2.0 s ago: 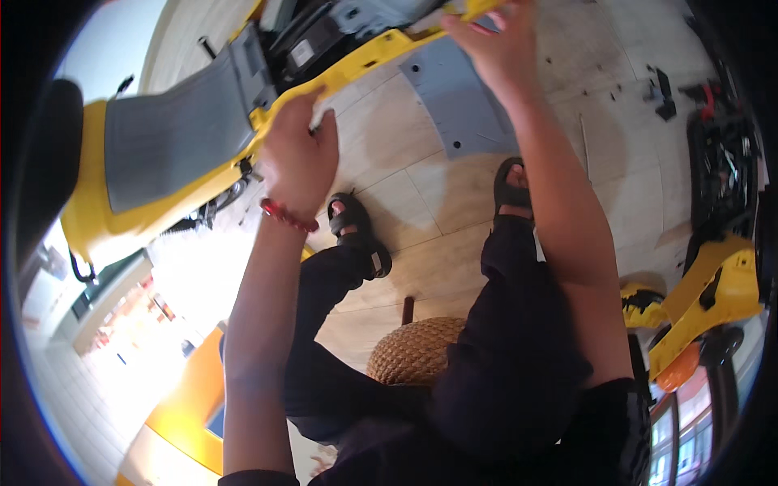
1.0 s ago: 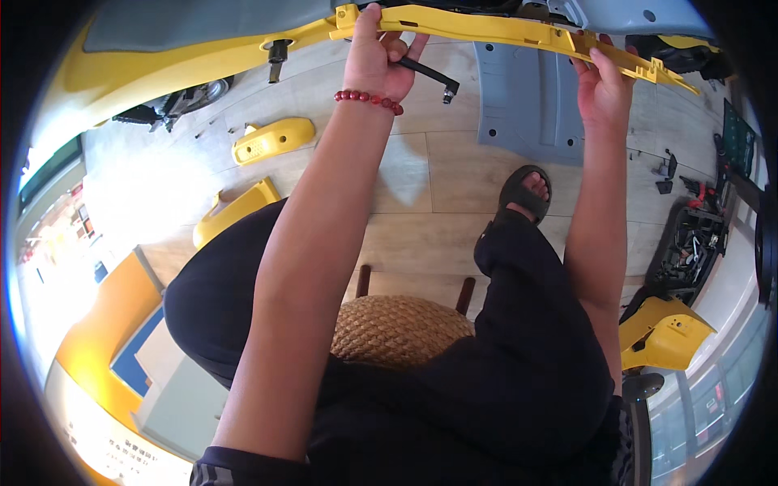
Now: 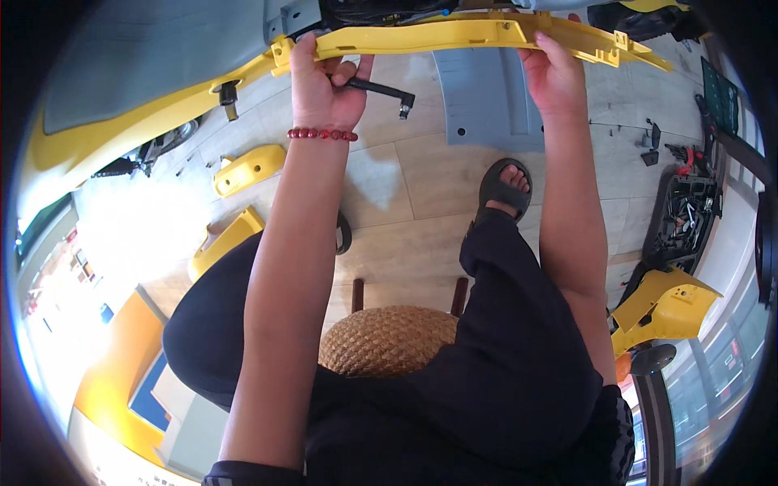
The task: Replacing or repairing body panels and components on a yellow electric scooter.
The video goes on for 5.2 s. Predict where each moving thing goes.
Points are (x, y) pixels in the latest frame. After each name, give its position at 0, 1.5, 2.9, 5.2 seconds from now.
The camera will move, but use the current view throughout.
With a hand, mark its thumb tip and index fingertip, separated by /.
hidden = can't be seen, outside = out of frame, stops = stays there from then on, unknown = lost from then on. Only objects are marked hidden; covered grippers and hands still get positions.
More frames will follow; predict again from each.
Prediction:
long yellow side panel: (468, 33) (478, 37) (506, 143) (552, 169)
black L-shaped socket wrench: (383, 91) (377, 93) (406, 184) hidden
left hand: (306, 37)/(330, 42) (305, 43)/(327, 45) (358, 133)/(382, 126) (431, 134)/(429, 128)
right hand: (540, 39)/(554, 14) (532, 41)/(560, 18) (541, 160)/(536, 141) (606, 190)/(610, 172)

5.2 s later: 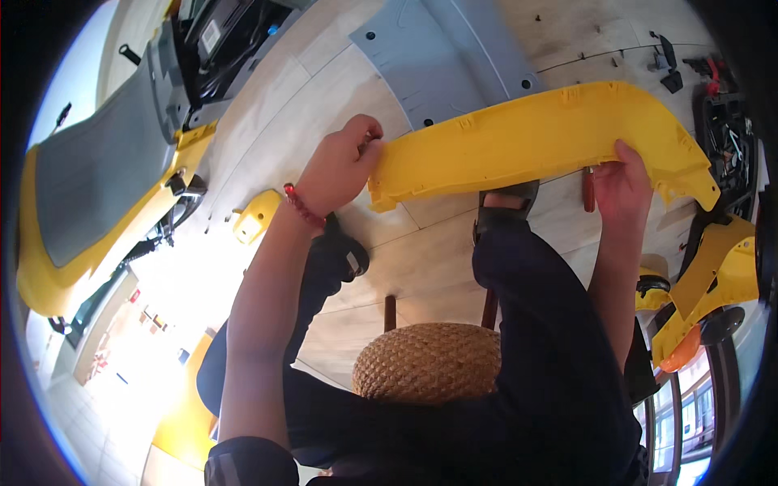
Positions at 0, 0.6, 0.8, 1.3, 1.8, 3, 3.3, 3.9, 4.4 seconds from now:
long yellow side panel: (541, 136) (510, 172) (487, 152) (477, 133) (513, 167) (527, 189) stops
black L-shaped socket wrench: hidden hidden (338, 254) (345, 239) (323, 227) (317, 196) (322, 195) (326, 198) (327, 176)
small black screw: hidden (362, 193) (359, 187) (350, 171) (341, 155) (333, 161) (340, 162) (324, 141) (318, 131)
left hand: (380, 144)/(380, 137) (362, 197)/(368, 196) (349, 201)/(361, 200) (345, 158)/(360, 167) (336, 157)/(344, 151) (341, 172)/(324, 146) (346, 172)/(329, 146) (329, 144)/(325, 138) (323, 131)/(318, 127)
right hand: (625, 143)/(624, 116) (641, 159)/(617, 103) (619, 116)/(595, 87) (617, 103)/(583, 98) (620, 147)/(609, 113) (624, 168)/(608, 114) (623, 168)/(608, 115) (612, 164)/(596, 114) (614, 164)/(598, 115)

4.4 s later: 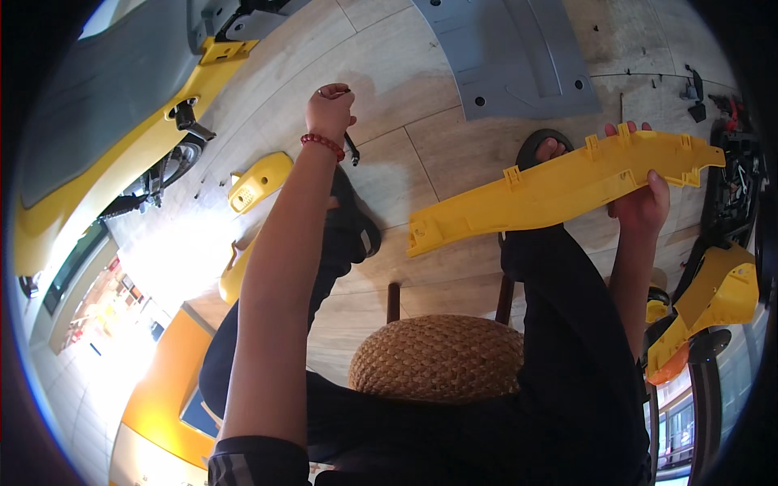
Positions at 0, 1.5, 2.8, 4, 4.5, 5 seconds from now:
long yellow side panel: (565, 187) (462, 71) outside outside outside (338, 7)
black L-shaped socket wrench: (349, 143) (265, 167) (260, 155) (273, 143) (302, 166) (275, 155)
left hand: (354, 94)/(348, 89) (242, 106)/(244, 95) (229, 86)/(228, 81) (232, 72)/(234, 71) (265, 87)/(266, 88) (237, 89)/(237, 89)
right hand: (655, 172)/(642, 126) (594, 56)/(576, 58) outside outside outside outside

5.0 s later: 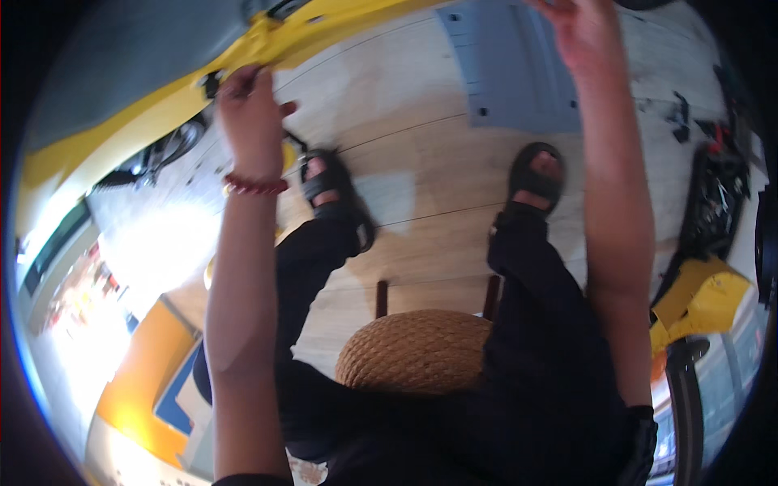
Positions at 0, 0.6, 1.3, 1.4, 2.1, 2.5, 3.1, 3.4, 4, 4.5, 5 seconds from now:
long yellow side panel: (383, 10) outside outside outside outside outside outside outside outside outside outside
black L-shaped socket wrench: (293, 139) (281, 151) (284, 135) (278, 131) (264, 125) (262, 122) (262, 120) (264, 120) (261, 121) (259, 118) (262, 113)
left hand: (267, 69)/(265, 70) (261, 78)/(254, 75) (263, 67)/(255, 68) (255, 64)/(247, 66) (239, 58)/(232, 61) (233, 59)/(227, 62) (231, 58)/(226, 61) (233, 59)/(229, 62) (231, 61)/(226, 64) (232, 57)/(225, 61) (234, 54)/(226, 56)

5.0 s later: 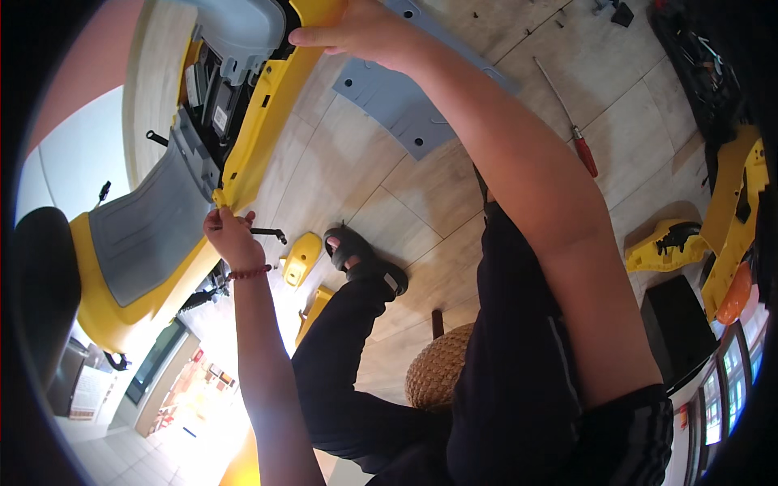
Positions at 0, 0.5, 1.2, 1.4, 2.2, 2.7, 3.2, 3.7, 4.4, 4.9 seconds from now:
long yellow side panel: (270, 95) (278, 98) (293, 111) (285, 106) (277, 117) (317, 123) (443, 194) (486, 197) (510, 198) (505, 187)
black L-shaped socket wrench: (265, 232) (268, 232) (284, 233) (276, 232) (281, 226) (290, 240) (327, 257) (384, 245) hidden hidden
left hand: (225, 207)/(222, 208) (227, 206)/(225, 208) (244, 206)/(242, 209) (235, 207)/(234, 209) (239, 201)/(237, 202) (251, 210)/(250, 211) (306, 220)/(304, 213) (374, 204)/(373, 200) (394, 192)/(388, 189) (386, 186)/(381, 183)
right hand: (292, 35)/outside (305, 39)/(314, 10) (325, 44)/(330, 16) (315, 37)/(323, 9) (312, 23)/(320, 4) (377, 33)/(380, 20) (486, 138)/(488, 102) (530, 153)/(529, 114) (567, 153)/(559, 119) (563, 137)/(561, 111)

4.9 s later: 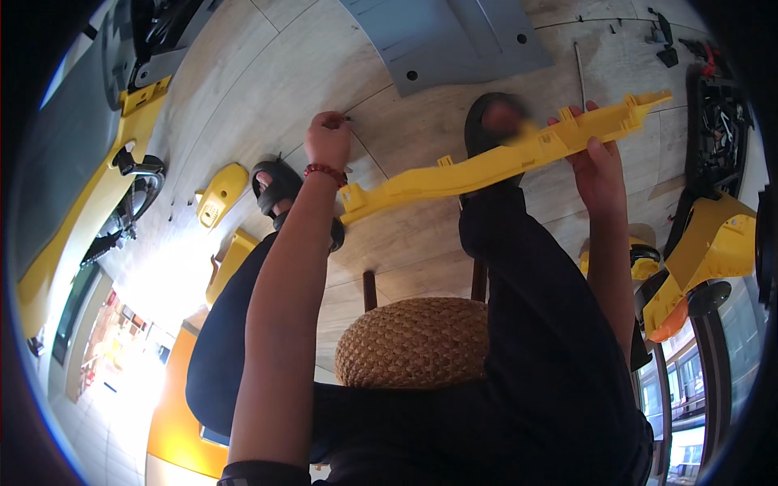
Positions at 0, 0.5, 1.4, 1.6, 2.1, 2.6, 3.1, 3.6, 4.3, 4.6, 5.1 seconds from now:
long yellow side panel: (511, 160) (367, 95) (288, 92) (286, 94) (278, 94) stops
black L-shaped socket wrench: hidden (237, 209) (199, 328) (217, 323) (363, 216) hidden hidden hidden hidden hidden hidden
small black screw: hidden hidden (176, 287) (195, 268) (279, 174) (346, 119) (354, 119) (355, 121) (355, 120) (359, 114) hidden
left hand: (343, 121)/(337, 117) (215, 168)/(214, 159) (182, 286)/(183, 273) (201, 271)/(205, 259) (357, 153)/(358, 147) (348, 125)/(342, 120) (357, 124)/(348, 120) (353, 126)/(347, 124) (348, 132)/(342, 127) (363, 119)/(353, 119) (409, 159)/(391, 130)
right hand: (592, 134)/(584, 105) (448, 44)/(450, 45) (292, 58)/(320, 51) (292, 63)/(320, 58) (420, 138)/(422, 125) (470, 147)/(460, 128) (469, 145)/(458, 128) (469, 145)/(458, 127) (470, 145)/(459, 126) (472, 145)/(458, 126) (400, 141)/(392, 135)

